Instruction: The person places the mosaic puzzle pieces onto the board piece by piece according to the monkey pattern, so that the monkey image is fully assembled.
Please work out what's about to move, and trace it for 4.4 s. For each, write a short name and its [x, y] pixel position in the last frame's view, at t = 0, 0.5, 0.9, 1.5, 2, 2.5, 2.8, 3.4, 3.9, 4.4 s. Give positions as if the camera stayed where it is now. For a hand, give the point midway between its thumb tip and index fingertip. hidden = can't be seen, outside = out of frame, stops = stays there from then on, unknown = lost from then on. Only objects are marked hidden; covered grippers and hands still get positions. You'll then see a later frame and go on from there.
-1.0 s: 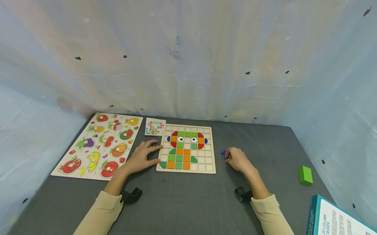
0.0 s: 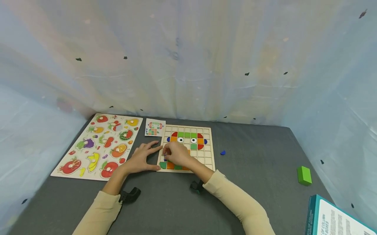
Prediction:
blue semicircle mosaic piece: [223, 153] [223, 153] [223, 153] hidden hidden [166, 154] [166, 154] [164, 153] stops
right hand: [161, 157] [160, 168] [165, 163] [218, 154] [188, 147] [161, 151] [161, 151] [160, 160] [165, 157] [191, 164]

